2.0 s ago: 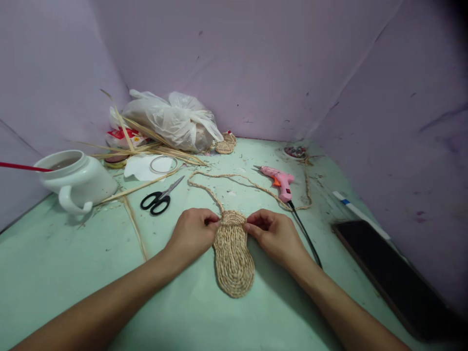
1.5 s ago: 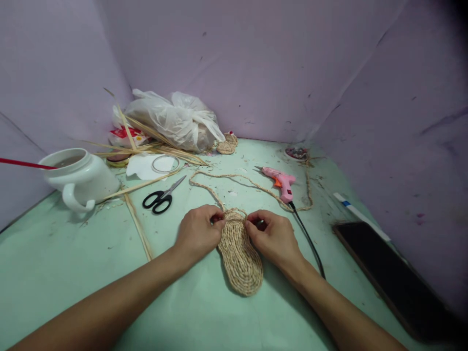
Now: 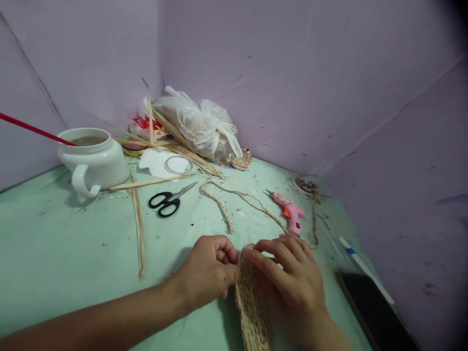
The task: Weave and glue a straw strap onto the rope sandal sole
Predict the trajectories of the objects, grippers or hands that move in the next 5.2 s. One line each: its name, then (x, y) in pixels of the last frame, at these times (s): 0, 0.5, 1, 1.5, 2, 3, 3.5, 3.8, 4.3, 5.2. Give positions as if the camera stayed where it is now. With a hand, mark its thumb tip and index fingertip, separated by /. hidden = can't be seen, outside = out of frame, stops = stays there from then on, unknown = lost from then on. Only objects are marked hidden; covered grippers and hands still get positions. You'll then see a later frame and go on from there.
woven rope sandal sole: (251, 304) (250, 305) (250, 307) (242, 287) (242, 291) (243, 293) (246, 278) (239, 273) (242, 279) (242, 279)
long braided straw rope: (262, 206) (262, 206) (262, 206) (262, 206) (262, 206) (262, 206) (262, 206) (262, 206) (261, 207) (269, 225)
left hand: (237, 273)/(236, 265) (240, 272)/(237, 266) (239, 274)/(238, 270) (229, 254)/(227, 250) (230, 244)/(230, 242) (233, 250)/(233, 247) (241, 250)/(235, 238) (233, 254)/(235, 240) (214, 212)/(226, 214) (253, 238)/(248, 248)
right hand: (260, 260)/(245, 254) (254, 254)/(246, 257) (252, 255)/(245, 260) (277, 247)/(274, 228) (249, 266)/(246, 241) (251, 268)/(244, 242) (254, 253)/(257, 254) (260, 249)/(260, 241) (290, 229)/(285, 233) (275, 266)/(281, 236)

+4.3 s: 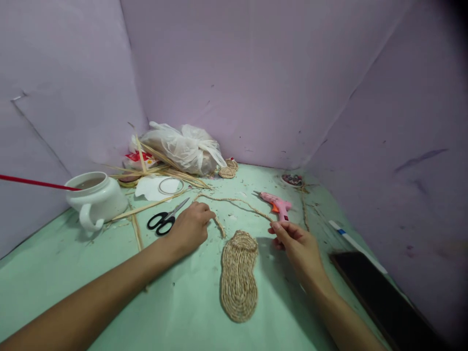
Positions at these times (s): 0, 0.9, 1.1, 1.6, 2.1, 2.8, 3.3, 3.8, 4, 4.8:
long braided straw rope: (252, 209) (259, 223) (259, 224) (256, 224) (258, 223) (254, 226) (247, 227) (248, 227) (248, 226) (248, 222)
thin white tape roll: (170, 185) (170, 185) (170, 185) (170, 185) (170, 185) (170, 185) (170, 185) (174, 186) (173, 185) (237, 208)
left hand: (206, 221)/(217, 221) (231, 236)/(231, 245) (230, 238)/(228, 250) (243, 255)/(247, 271) (259, 253)/(253, 262) (251, 257)/(253, 268) (214, 212)/(216, 216) (169, 195)/(174, 196) (170, 191)/(173, 193) (235, 221)/(235, 226)
right hand: (271, 222)/(271, 227) (255, 256)/(253, 229) (260, 250)/(249, 241) (251, 260)/(245, 260) (251, 251)/(244, 239) (248, 259)/(244, 275) (244, 252)/(242, 266) (245, 251)/(242, 263) (246, 250)/(243, 262) (275, 255)/(260, 257)

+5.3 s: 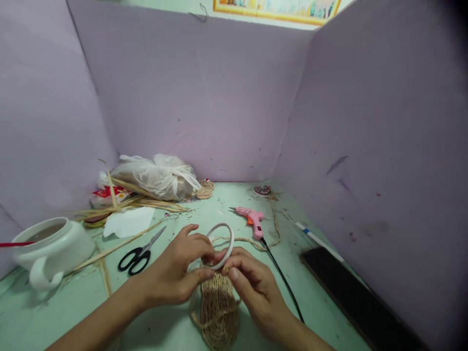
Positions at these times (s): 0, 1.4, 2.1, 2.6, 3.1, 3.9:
long braided straw rope: (240, 239) (237, 239) (235, 239) (232, 238) (230, 239) (226, 242)
thin white tape roll: (217, 247) (214, 250) (208, 249) (207, 251) (211, 255) (176, 219)
left hand: (208, 268)/(216, 266) (213, 262)/(212, 277) (214, 263)/(216, 278) (216, 265)/(214, 283) (215, 264)/(210, 282) (180, 227)/(178, 237)
right hand: (230, 269)/(220, 279) (231, 270)/(221, 274) (228, 277)/(218, 283) (230, 271)/(220, 271) (230, 268)/(224, 277) (235, 271)/(231, 283)

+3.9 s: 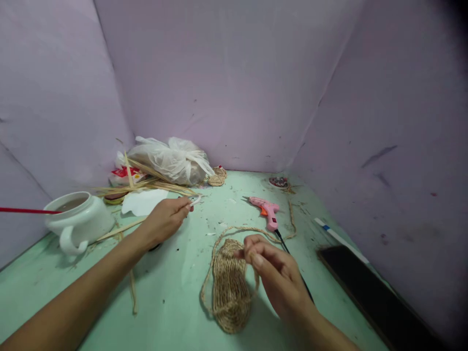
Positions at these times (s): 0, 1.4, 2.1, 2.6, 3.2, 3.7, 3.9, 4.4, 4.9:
thin white tape roll: (191, 201) (179, 201) (171, 214) stops
small piece of white tape: hidden hidden (229, 250) (244, 254) (242, 255) (245, 255) (243, 254) (237, 253) (237, 255)
left hand: (194, 210)/(192, 219) (190, 210)/(188, 217) (221, 247)/(223, 260) (241, 253)/(242, 268) (242, 252)/(238, 266) (247, 257)/(242, 257) (241, 249)/(231, 240) (235, 261)/(235, 274) (238, 263)/(240, 281)
right hand: (254, 259)/(248, 271) (247, 257)/(241, 265) (245, 248)/(239, 255) (242, 249)/(240, 260) (240, 259)/(234, 265) (245, 254)/(244, 266) (250, 254)/(247, 260) (245, 269)/(236, 268) (235, 268)/(242, 268)

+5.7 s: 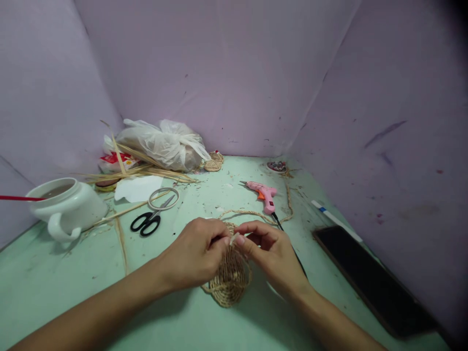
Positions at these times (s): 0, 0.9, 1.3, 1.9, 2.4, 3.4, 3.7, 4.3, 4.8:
left hand: (228, 239)/(226, 254) (225, 232)/(223, 244) (236, 230)/(233, 245) (234, 235)/(232, 244) (232, 239)/(235, 244) (237, 236)/(239, 230) (238, 243)/(241, 242) (238, 239)/(234, 253) (236, 241)/(229, 244)
right hand: (234, 240)/(235, 235) (233, 246)/(230, 242) (237, 238)/(230, 235) (233, 234)/(233, 234) (235, 240)/(233, 246) (234, 238)/(238, 251) (235, 245)/(236, 252) (235, 235)/(232, 231) (232, 238)/(232, 239)

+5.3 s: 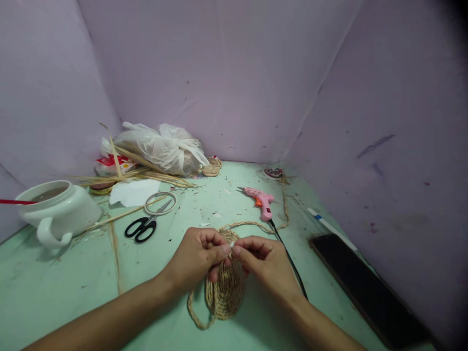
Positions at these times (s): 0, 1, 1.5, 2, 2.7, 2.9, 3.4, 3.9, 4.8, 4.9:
left hand: (236, 248)/(228, 256) (229, 250)/(236, 257) (231, 248)/(233, 250) (231, 246)/(234, 249) (228, 250)/(236, 255) (229, 248)/(239, 252) (230, 249)/(239, 250) (236, 252)/(242, 248) (226, 255)/(229, 259) (226, 261)/(229, 265)
right hand: (230, 247)/(231, 252) (233, 247)/(229, 249) (234, 247)/(231, 253) (234, 247)/(229, 252) (235, 249)/(228, 254) (236, 249)/(228, 253) (237, 249)/(228, 252) (239, 246)/(233, 251) (246, 250)/(242, 256) (245, 246)/(242, 252)

